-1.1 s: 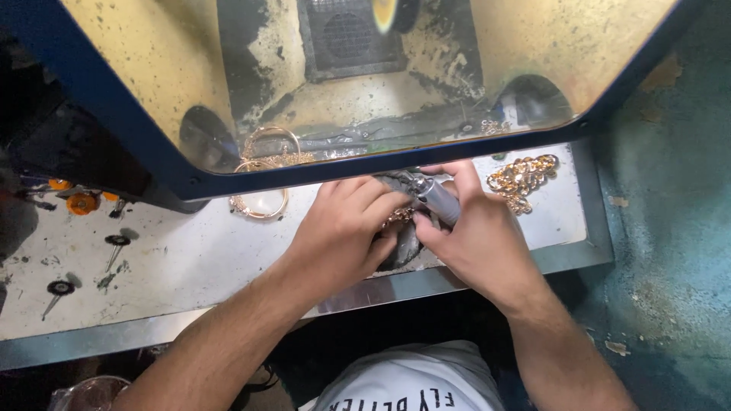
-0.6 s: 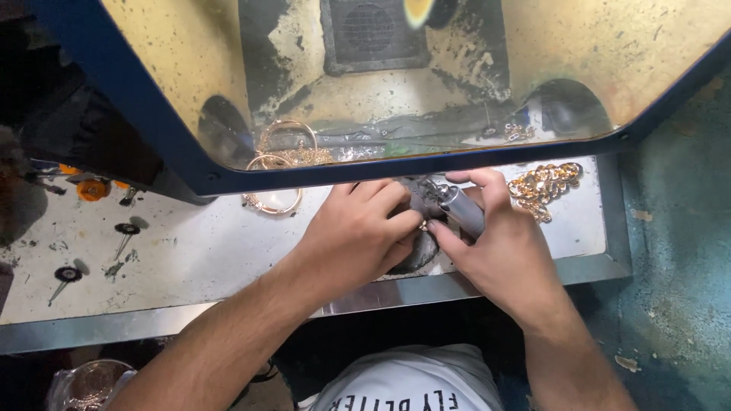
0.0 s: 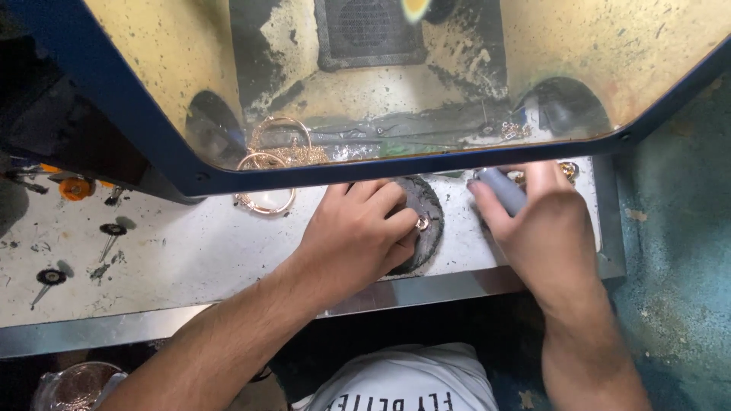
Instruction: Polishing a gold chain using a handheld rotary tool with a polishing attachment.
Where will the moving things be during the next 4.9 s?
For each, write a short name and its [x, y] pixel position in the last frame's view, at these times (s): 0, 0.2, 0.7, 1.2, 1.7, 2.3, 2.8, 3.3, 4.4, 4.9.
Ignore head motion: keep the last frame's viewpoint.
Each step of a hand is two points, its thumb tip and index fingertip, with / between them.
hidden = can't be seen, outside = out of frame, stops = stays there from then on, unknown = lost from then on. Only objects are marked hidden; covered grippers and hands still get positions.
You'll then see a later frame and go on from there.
handheld rotary tool: [503, 191] [482, 254] [472, 259] [475, 248] [474, 247] [476, 238] [476, 235] [515, 207] [501, 234] [482, 239]
gold link chain: [420, 224] [420, 222] [419, 226] [417, 225] [416, 226] [419, 228] [420, 227] [410, 226] [432, 244] [409, 240]
left hand: [402, 225]/[391, 232] [401, 228]/[391, 233] [402, 226]/[392, 233] [404, 230]/[391, 233] [402, 231]/[390, 235] [412, 234]/[410, 231] [414, 232]/[415, 227] [410, 229]/[412, 219] [398, 252]/[405, 260] [427, 260]/[428, 242]
right hand: [477, 190]/[516, 180] [461, 263]/[479, 238] [453, 267]/[471, 241] [452, 248]/[469, 230] [451, 250]/[468, 229] [452, 247]/[466, 218] [452, 247]/[463, 219] [478, 214]/[505, 191] [462, 241]/[489, 205] [448, 249]/[470, 212]

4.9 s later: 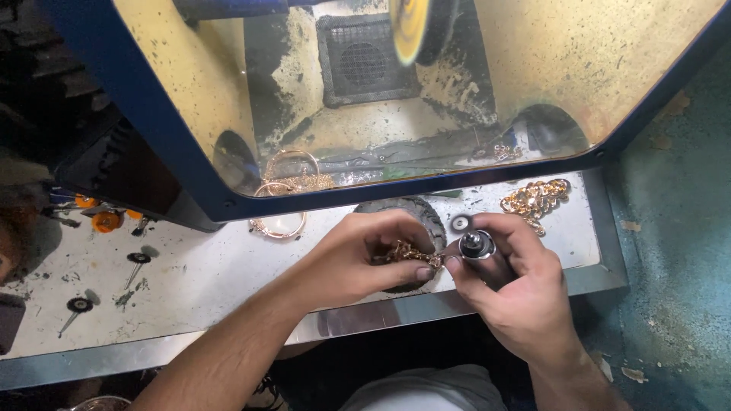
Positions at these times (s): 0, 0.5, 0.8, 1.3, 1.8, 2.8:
handheld rotary tool: [483, 253] [488, 246] [506, 249] [540, 256] [558, 212] [532, 328]
gold link chain: [413, 253] [400, 250] [404, 244] [455, 258] [491, 222] [485, 222]
left hand: [431, 274]/[431, 257] [405, 266]/[420, 250] [413, 258]/[422, 245] [437, 274]/[438, 258] [426, 246]/[444, 248] [507, 345]/[524, 316]
right hand: [451, 264]/[470, 228] [464, 256]/[497, 224] [483, 256]/[511, 223] [497, 259]/[508, 242] [525, 209]/[545, 195] [521, 345]/[552, 317]

